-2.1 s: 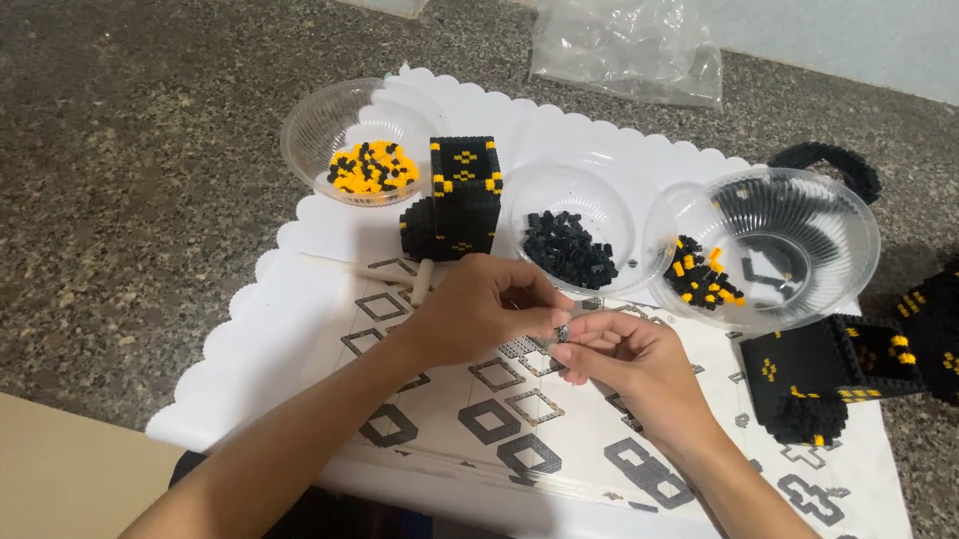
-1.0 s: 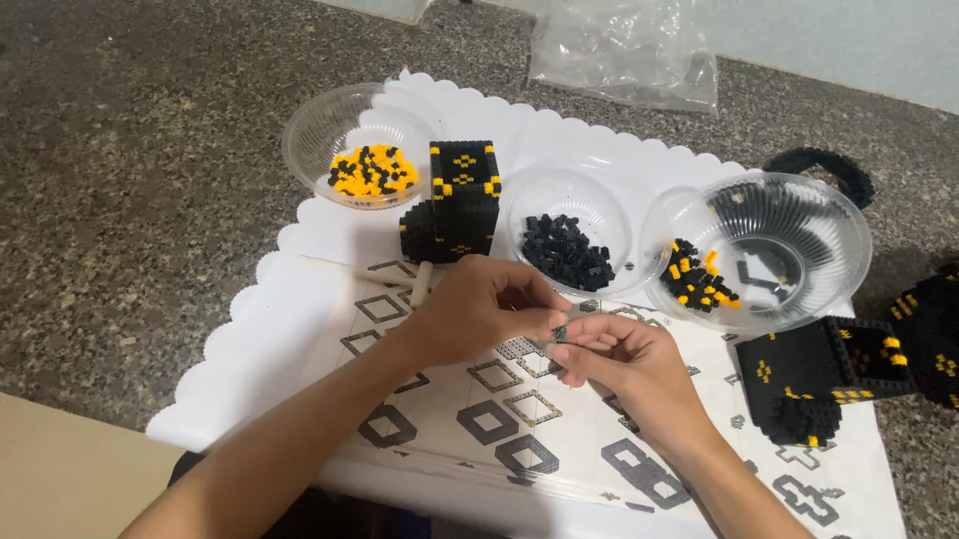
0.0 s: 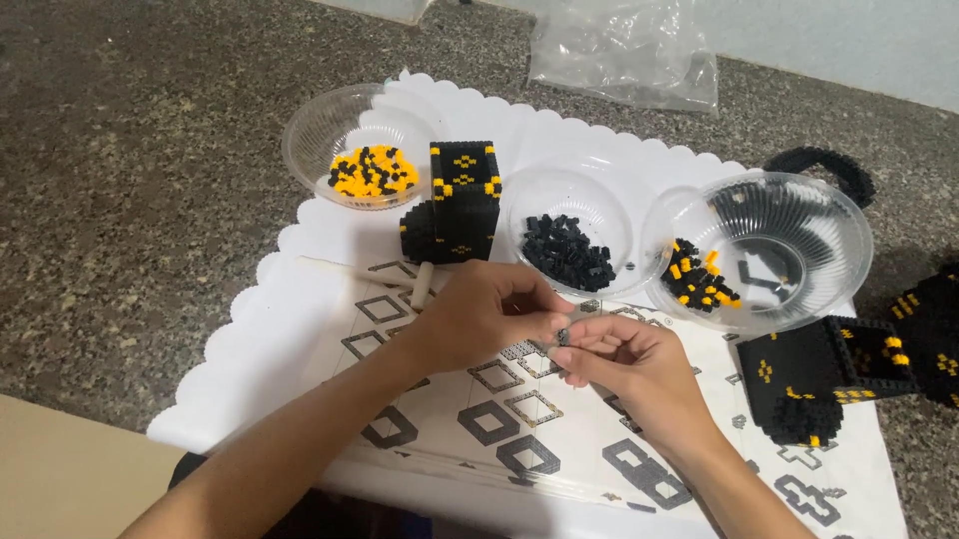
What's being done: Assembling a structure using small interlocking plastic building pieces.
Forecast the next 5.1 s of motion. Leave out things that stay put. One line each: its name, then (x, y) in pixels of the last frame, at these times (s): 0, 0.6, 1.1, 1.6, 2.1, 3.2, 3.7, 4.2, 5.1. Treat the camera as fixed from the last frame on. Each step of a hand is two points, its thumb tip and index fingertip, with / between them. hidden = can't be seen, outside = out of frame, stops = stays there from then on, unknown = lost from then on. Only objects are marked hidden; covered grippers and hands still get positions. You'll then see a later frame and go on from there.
small white plastic mallet: (379, 279) (379, 279) (373, 308) (504, 337) (538, 360) (550, 336) (529, 331) (528, 328) (533, 356)
thin strip of joined black blocks: (562, 338) (545, 346) (556, 351) (559, 357) (568, 360) (559, 357) (547, 355) (552, 354) (557, 365)
left hand: (563, 323)/(561, 322) (350, 306)/(347, 256) (328, 332)/(365, 311) (464, 339)/(487, 344) (485, 400)/(533, 347) (506, 383)/(551, 330) (484, 376)/(522, 333) (484, 375)/(522, 330) (480, 395)/(531, 356)
right hand: (559, 359)/(564, 345) (568, 358)/(556, 349) (558, 377)/(557, 325) (569, 376)/(555, 331) (572, 371)/(562, 318) (559, 376)/(567, 333) (556, 377)/(547, 329) (550, 384)/(548, 311) (551, 383)/(548, 307)

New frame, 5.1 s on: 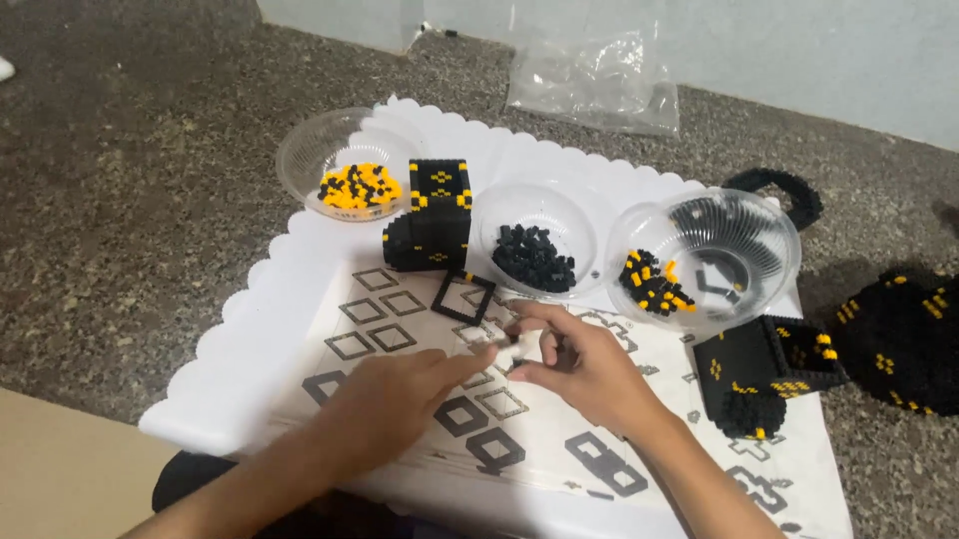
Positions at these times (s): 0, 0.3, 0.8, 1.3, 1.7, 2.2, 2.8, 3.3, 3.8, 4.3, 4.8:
small white plastic mallet: (501, 355) (500, 324) (393, 282) (383, 295) (341, 301) stops
thin strip of joined black blocks: (518, 359) (515, 350) (518, 349) (528, 331) (536, 324) (503, 277) (480, 275) (477, 248) (520, 281) (551, 298) (558, 301)
tiny black building block: hidden hidden hidden hidden hidden hidden hidden (556, 231) (593, 291) (584, 294) (574, 295)
left hand: (446, 385)/(493, 350) (453, 365)/(485, 327) (359, 317)/(378, 277) (387, 296)/(405, 289) (541, 299)/(539, 300) (526, 277)/(527, 275) (505, 272)/(504, 276) (501, 251)/(505, 252) (530, 284)/(549, 268) (548, 306)/(554, 296) (551, 311)/(558, 300)
right hand: (512, 376)/(511, 308) (510, 376)/(509, 328) (514, 379)/(515, 309) (520, 358)/(535, 293) (530, 350)/(552, 283) (564, 308)/(570, 276) (552, 230)/(544, 220) (560, 240)/(553, 231) (603, 304)/(601, 288) (597, 301)/(594, 289) (587, 302)/(580, 284)

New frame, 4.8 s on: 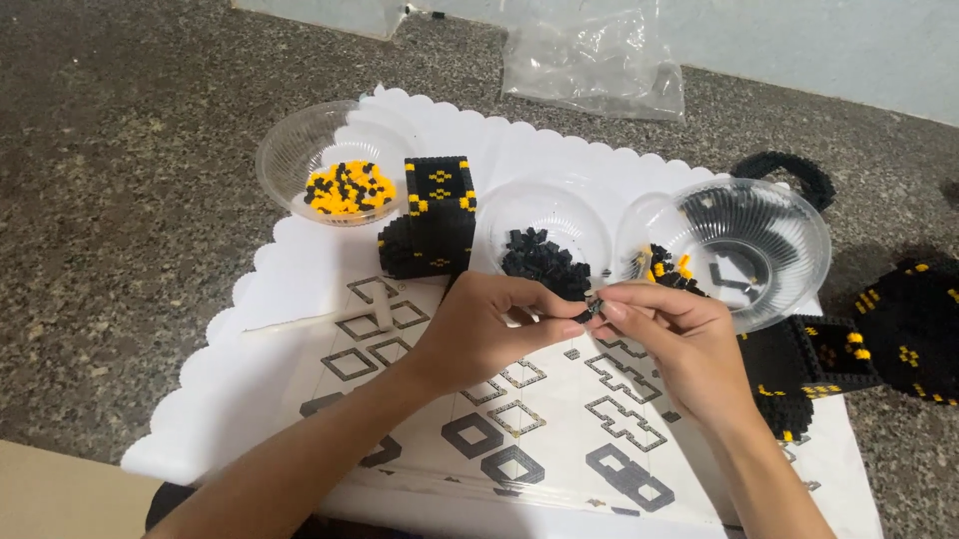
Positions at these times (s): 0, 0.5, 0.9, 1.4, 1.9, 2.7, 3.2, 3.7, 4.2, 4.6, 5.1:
left hand: (576, 327)/(582, 314) (579, 328)/(585, 311) (581, 329)/(587, 307) (580, 333)/(587, 312) (583, 331)/(586, 308) (580, 338)/(580, 318) (571, 336)/(573, 319) (558, 341)/(563, 300) (567, 344)/(573, 312) (569, 342)/(574, 309) (571, 342)/(579, 303)
right hand: (610, 312)/(601, 292) (614, 312)/(603, 293) (613, 312)/(603, 293) (614, 311)/(603, 292) (612, 311)/(604, 294) (606, 314)/(599, 298) (588, 332)/(592, 297) (575, 338)/(582, 307) (581, 333)/(586, 308) (603, 318)/(589, 308) (602, 316)/(589, 304)

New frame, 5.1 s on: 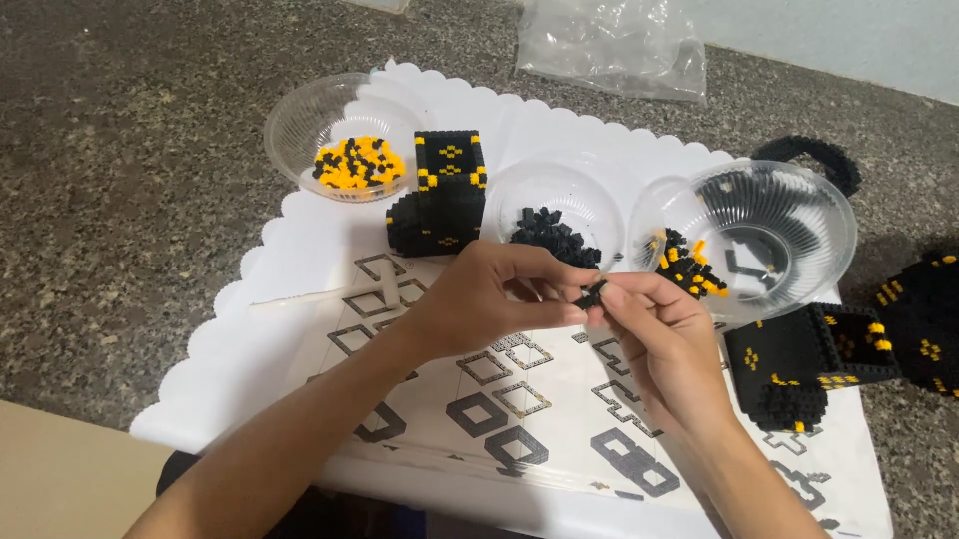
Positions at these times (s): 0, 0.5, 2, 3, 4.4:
small white plastic mallet: (346, 289) (346, 289) (346, 289) (346, 289) (526, 349)
thin strip of joined black blocks: (590, 296) (591, 297) (593, 300) (568, 331) (549, 364)
left hand: (581, 322)/(591, 282) (581, 320)/(592, 280) (580, 319)/(595, 281) (531, 300)/(546, 285) (502, 351)/(512, 342)
right hand: (613, 298)/(600, 286) (613, 296)/(601, 287) (625, 298)/(607, 289) (595, 305)/(580, 301) (543, 398)/(550, 324)

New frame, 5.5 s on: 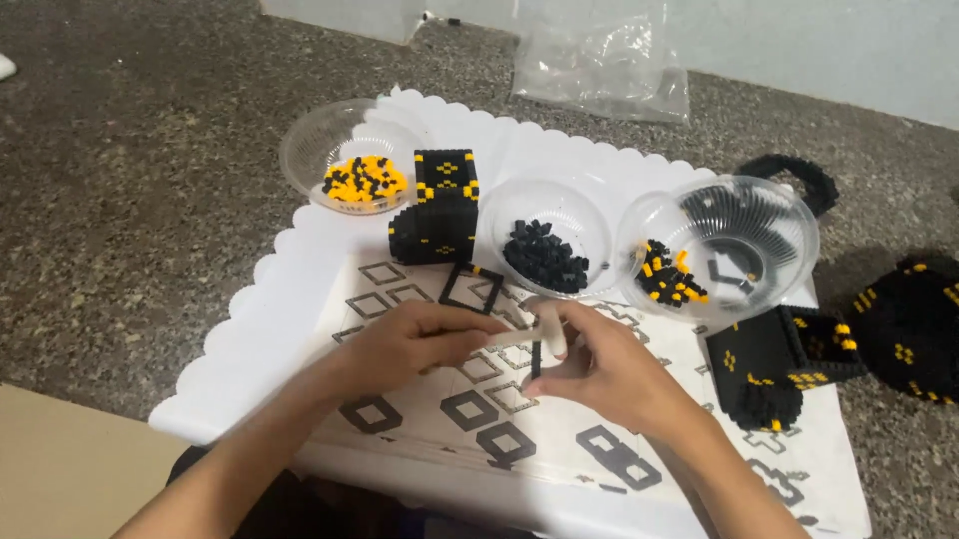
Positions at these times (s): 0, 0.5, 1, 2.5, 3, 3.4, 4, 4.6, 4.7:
small white plastic mallet: (509, 338) (516, 340) (504, 326) (393, 290) (371, 290) (347, 282) stops
thin strip of joined black blocks: (536, 358) (534, 358) (536, 357) (534, 358) (540, 358) (547, 352) (591, 310) (718, 236) (730, 230)
left hand: (477, 341)/(500, 325) (495, 340)/(513, 327) (482, 327)/(501, 323) (371, 301)/(396, 286) (370, 294)/(377, 276) (549, 318)/(558, 315) (569, 255)/(577, 250) (524, 231)/(528, 220) (522, 232)/(526, 224)
right hand: (525, 396)/(535, 322) (525, 394)/(536, 310) (528, 395)/(536, 316) (527, 397)/(518, 331) (535, 372)/(532, 327) (545, 359)/(577, 318) (591, 310)/(621, 283) (694, 248)/(730, 231) (713, 244)/(745, 224)

